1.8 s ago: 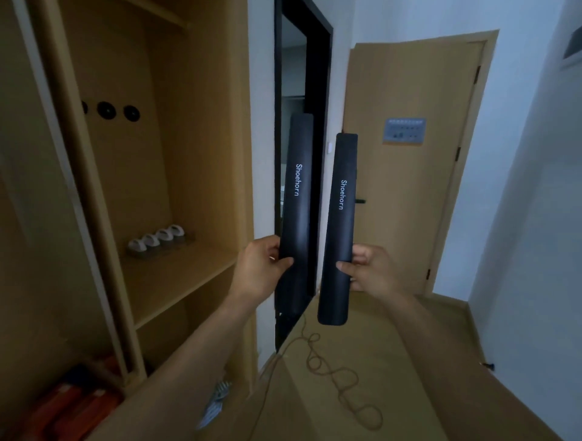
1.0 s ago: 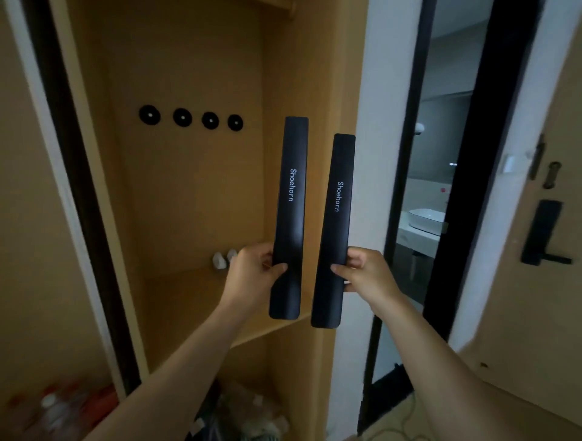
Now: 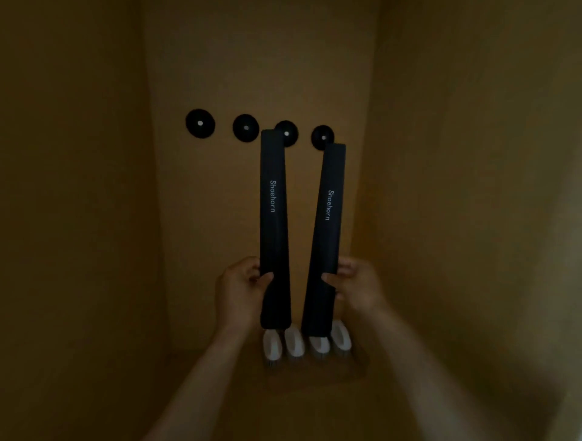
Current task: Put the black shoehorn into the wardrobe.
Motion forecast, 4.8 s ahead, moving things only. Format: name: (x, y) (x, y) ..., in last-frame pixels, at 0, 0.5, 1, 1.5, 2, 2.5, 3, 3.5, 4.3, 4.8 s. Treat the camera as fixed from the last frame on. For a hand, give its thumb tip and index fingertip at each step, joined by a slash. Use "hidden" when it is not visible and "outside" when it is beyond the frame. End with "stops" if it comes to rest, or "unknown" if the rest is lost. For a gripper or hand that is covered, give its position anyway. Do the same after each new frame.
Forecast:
black shoehorn: (274, 229) (217, 193) (209, 156) (198, 149) stops
black shoehorn: (326, 241) (269, 206) (260, 196) (256, 182) (249, 160) (245, 156) (245, 155) (246, 156) (245, 161) (245, 161)
left hand: (272, 274)/(276, 270) (217, 231)/(217, 230) (209, 189)/(206, 183) (201, 181)/(194, 179) (196, 187)/(192, 183) (197, 189)/(194, 185) (196, 188)/(194, 184) (198, 189)/(194, 186) (231, 170)/(217, 153) (266, 227)/(246, 202)
right hand: (323, 277)/(321, 264) (268, 236)/(268, 227) (261, 222)/(259, 213) (258, 209)/(257, 199) (252, 186)/(250, 178) (249, 185)/(249, 182) (252, 185)/(255, 183) (253, 184)/(255, 182) (275, 192)/(283, 186) (297, 238)/(307, 223)

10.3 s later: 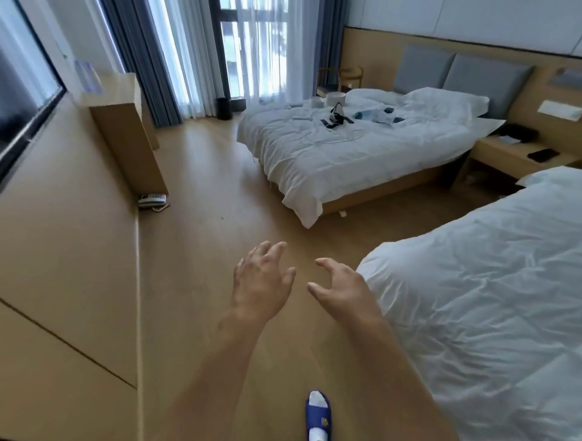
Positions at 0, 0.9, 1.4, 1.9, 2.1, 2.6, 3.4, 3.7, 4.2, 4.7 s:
left hand: (293, 264)/(283, 239) (325, 138)/(322, 130) (351, 122)/(352, 118) (385, 103)/(385, 99) (398, 103)/(398, 99) (439, 99)/(442, 97) (487, 97)/(490, 94) (512, 95)/(513, 93) (542, 106)/(546, 105) (548, 123)/(550, 124)
right hand: (306, 282)/(315, 256) (335, 148)/(342, 142) (356, 134)/(367, 131) (388, 111)/(396, 107) (402, 108)/(409, 105) (444, 105)/(452, 105) (492, 104)/(500, 104) (519, 99)/(527, 100) (546, 110)/(553, 111) (558, 124)/(561, 129)

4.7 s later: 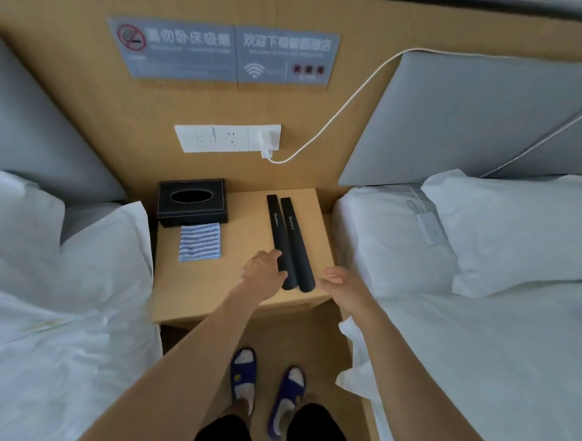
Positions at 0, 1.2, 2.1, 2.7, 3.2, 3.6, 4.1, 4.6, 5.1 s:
black shoehorn: (280, 241) (285, 239) (477, 137) outside hidden hidden hidden hidden hidden
black shoehorn: (297, 245) (304, 244) (530, 162) hidden hidden hidden hidden hidden hidden
left hand: (285, 268)/(278, 248) (277, 260)/(275, 260) (429, 177)/(430, 173) outside unknown
right hand: (317, 277)/(323, 269) (312, 258)/(313, 257) (483, 214)/(487, 203) outside unknown

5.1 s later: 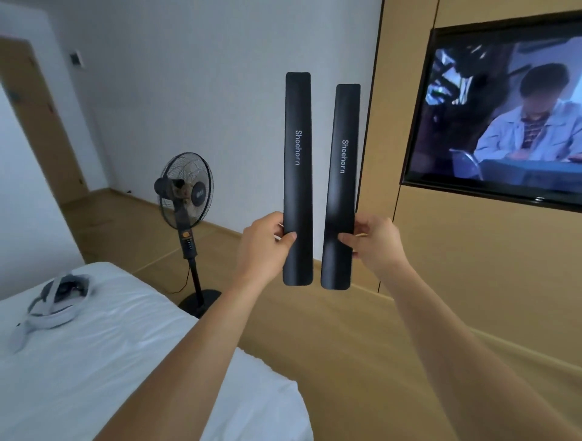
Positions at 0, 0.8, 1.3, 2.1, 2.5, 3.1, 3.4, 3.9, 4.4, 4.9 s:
black shoehorn: (298, 179) (318, 149) (302, 137) (279, 126) (265, 123) (235, 120) (220, 119) (197, 116) (164, 113) (138, 115)
black shoehorn: (341, 187) (349, 156) (321, 141) (294, 126) (277, 125) (246, 119) (229, 120) (204, 117) (173, 114) (147, 117)
left hand: (293, 233)/(290, 234) (317, 181)/(317, 181) (301, 162)/(302, 161) (282, 144)/(280, 142) (267, 139)/(267, 138) (238, 134)/(237, 132) (223, 132)/(222, 130) (202, 127)/(201, 125) (168, 124)/(167, 123) (143, 126)/(142, 125)
right hand: (341, 236)/(339, 226) (350, 183)/(348, 176) (323, 163)/(322, 157) (296, 142)/(297, 136) (281, 139)/(279, 136) (250, 132)/(248, 129) (233, 131)/(231, 128) (209, 126)/(207, 125) (177, 124)/(175, 122) (151, 126)/(149, 124)

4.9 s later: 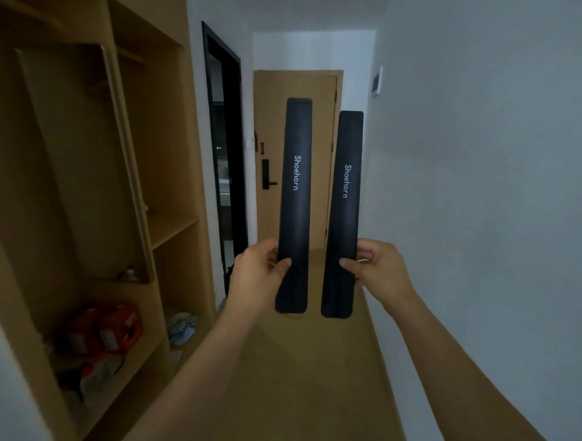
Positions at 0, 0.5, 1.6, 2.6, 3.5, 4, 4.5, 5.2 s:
black shoehorn: (296, 206) (276, 176) (220, 157) (143, 146) (105, 133) (93, 130) stops
black shoehorn: (344, 215) (301, 179) (234, 162) (156, 149) (119, 142) (111, 138) (107, 134) (106, 131)
left hand: (288, 260)/(288, 254) (275, 207)/(275, 203) (220, 175)/(223, 172) (148, 163)/(150, 162) (106, 147)/(107, 149) (94, 143)/(96, 147) stops
right hand: (340, 261)/(338, 247) (301, 205)/(301, 196) (236, 177)/(234, 173) (160, 163)/(160, 159) (124, 156)/(126, 151) (116, 152)/(118, 147) (112, 148)/(116, 143) (111, 143)/(116, 142)

